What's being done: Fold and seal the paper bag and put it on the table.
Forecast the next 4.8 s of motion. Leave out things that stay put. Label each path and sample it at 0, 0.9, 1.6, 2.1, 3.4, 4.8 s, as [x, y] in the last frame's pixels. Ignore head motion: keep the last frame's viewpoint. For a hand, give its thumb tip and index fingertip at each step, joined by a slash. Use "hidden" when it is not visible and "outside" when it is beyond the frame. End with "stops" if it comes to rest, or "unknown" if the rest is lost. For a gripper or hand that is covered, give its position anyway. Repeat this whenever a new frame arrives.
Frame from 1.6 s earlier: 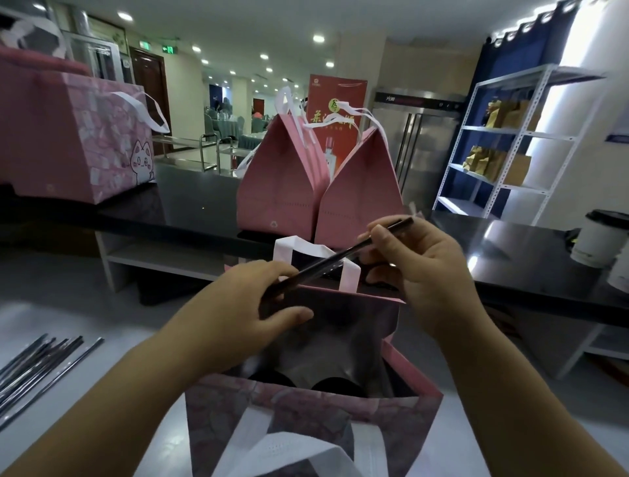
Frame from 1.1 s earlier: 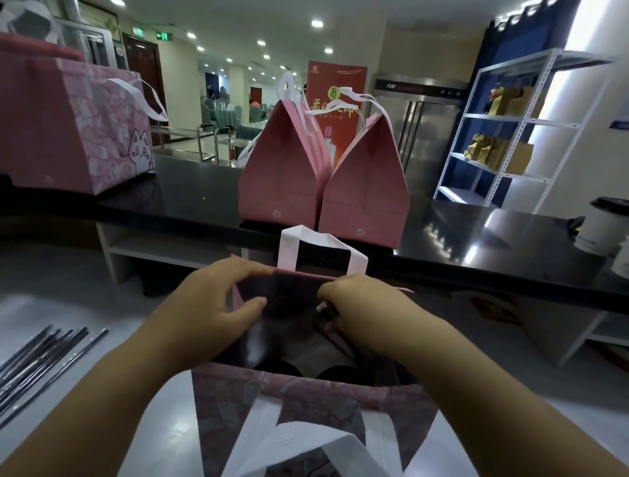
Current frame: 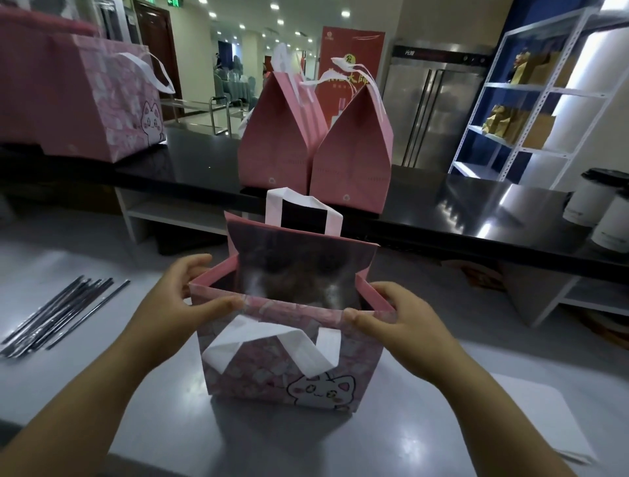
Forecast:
left hand: [248, 307]/[217, 252] [253, 308]/[258, 263] [246, 272]/[221, 233] [257, 262]/[252, 250] [271, 280]/[259, 267] [265, 270]/[254, 265]
right hand: [346, 314]/[354, 287] [332, 305]/[338, 291] [334, 286]/[350, 270] [348, 285]/[339, 265] [340, 271]/[340, 278] [343, 288]/[348, 286]

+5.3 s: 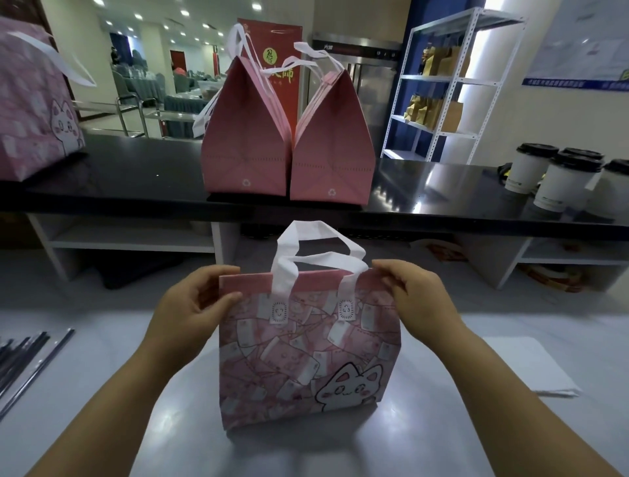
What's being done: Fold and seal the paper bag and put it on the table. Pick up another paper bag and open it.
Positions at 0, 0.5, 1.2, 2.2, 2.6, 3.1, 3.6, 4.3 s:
pink cat-print bag with white handles: [308, 346] [307, 355] [217, 408] [94, 148] [150, 156] [161, 145] [167, 143] [151, 131]
left hand: [241, 298]/[245, 276] [245, 357]/[231, 327] [109, 398]/[94, 397] outside [83, 71]/[76, 74] [129, 40]/[100, 37] [125, 51]/[121, 38] [89, 37]/[84, 40]
right hand: [390, 277]/[375, 259] [398, 320]/[398, 314] [266, 429]/[259, 380] [62, 164]/[64, 89] [134, 153]/[139, 110] [165, 147]/[154, 115] [175, 130]/[158, 127] [137, 106]/[140, 106]

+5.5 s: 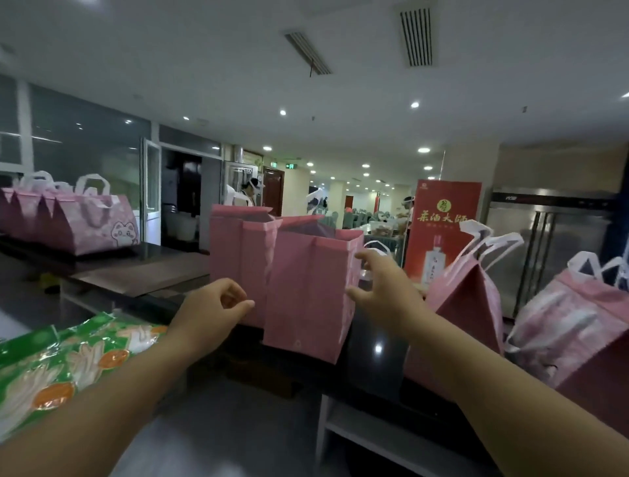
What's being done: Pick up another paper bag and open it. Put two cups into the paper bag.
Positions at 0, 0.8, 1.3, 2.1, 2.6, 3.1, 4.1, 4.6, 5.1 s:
pink cat-print bag with white handles: [313, 290] [316, 293] [325, 304] hidden hidden hidden hidden hidden hidden
left hand: [255, 301]/[246, 302] [280, 282]/[285, 268] [279, 295]/[282, 278] unknown
right hand: [343, 286]/[353, 251] [337, 255]/[337, 242] [365, 264]/[369, 239] unknown

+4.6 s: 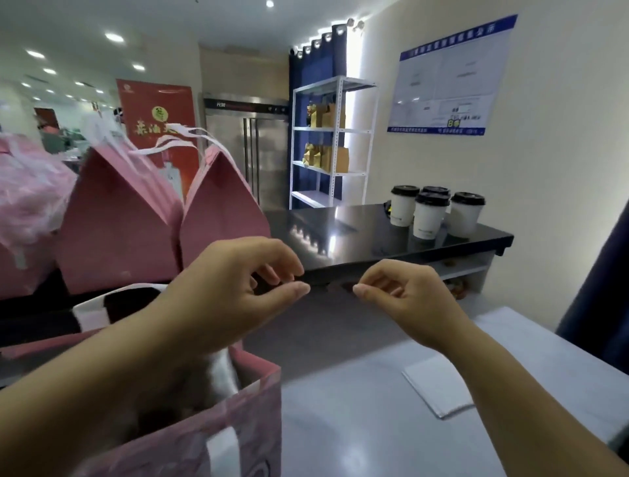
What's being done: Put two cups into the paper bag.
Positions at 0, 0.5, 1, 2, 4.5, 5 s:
pink cat-print bag with white handles: [157, 413] hidden hidden hidden hidden [174, 455]
white paper cup with black lid: [429, 215] [429, 215] [430, 216] [445, 242] [129, 451] outside
left hand: [311, 289]/[305, 277] [424, 248]/[417, 245] [415, 225]/[410, 223] [416, 238]/[417, 238] unknown
right hand: [355, 290]/[361, 292] [452, 255]/[455, 250] [434, 206]/[445, 184] [453, 227]/[450, 211] [118, 466]/[56, 416] outside/[52, 452]

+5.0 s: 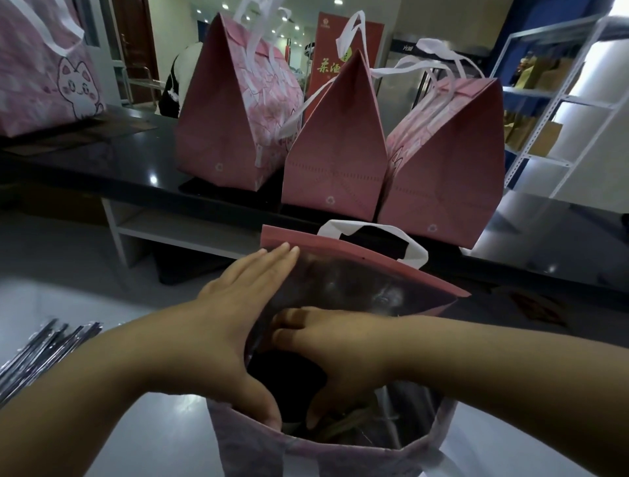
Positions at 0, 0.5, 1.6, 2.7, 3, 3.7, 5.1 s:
pink cat-print bag with white handles: [339, 393] [336, 395] [318, 354] [318, 354] [318, 354] [318, 354] [346, 392]
white paper cup with black lid: [290, 388] [284, 385] hidden hidden hidden hidden [311, 378]
white paper cup with black lid: outside outside outside outside outside outside [366, 368]
left hand: [281, 446]/[307, 243] [278, 436]/[291, 241] outside/[573, 261] outside outside outside [320, 452]/[335, 248]
right hand: [302, 408]/[259, 335] [300, 412]/[260, 332] outside outside outside outside [361, 381]/[330, 309]

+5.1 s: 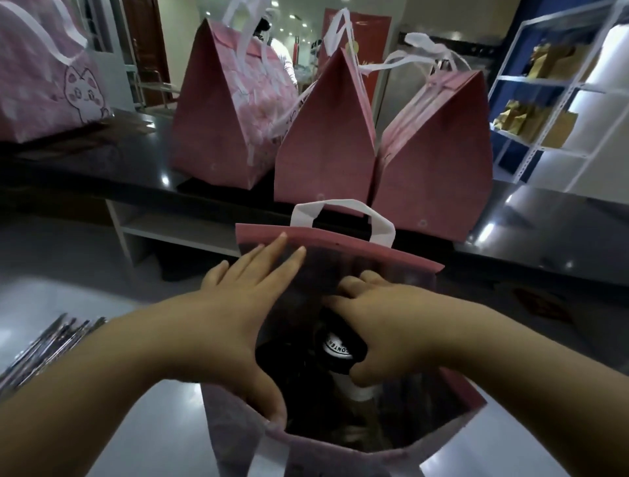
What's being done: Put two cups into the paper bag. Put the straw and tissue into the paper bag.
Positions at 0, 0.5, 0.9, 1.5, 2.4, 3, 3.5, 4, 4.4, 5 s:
pink cat-print bag with white handles: [334, 384] [332, 382] [329, 381] [328, 361] stops
white paper cup with black lid: [349, 359] [341, 382] [344, 387] hidden hidden hidden hidden hidden hidden hidden
dark wrapped straw: hidden hidden hidden hidden [39, 378] [64, 370] [56, 368] [69, 314] [40, 335] [47, 373]
left hand: [288, 435]/[311, 241] [291, 436]/[309, 238] [297, 423]/[309, 223] [290, 294]/[275, 254] [28, 419]/[28, 406] [31, 395]/[47, 380] [32, 386]/[45, 383] [23, 351]/[41, 333] [23, 376]/[18, 403] [3, 418]/[16, 412]
right hand: [341, 371]/[315, 302] [355, 387]/[322, 330] [365, 405]/[327, 341] [313, 346]/[315, 324] [14, 412]/[50, 398] [101, 407]/[119, 406] [108, 400]/[124, 401] [84, 386]/[94, 393] [40, 454]/[53, 458] [62, 476]/outside

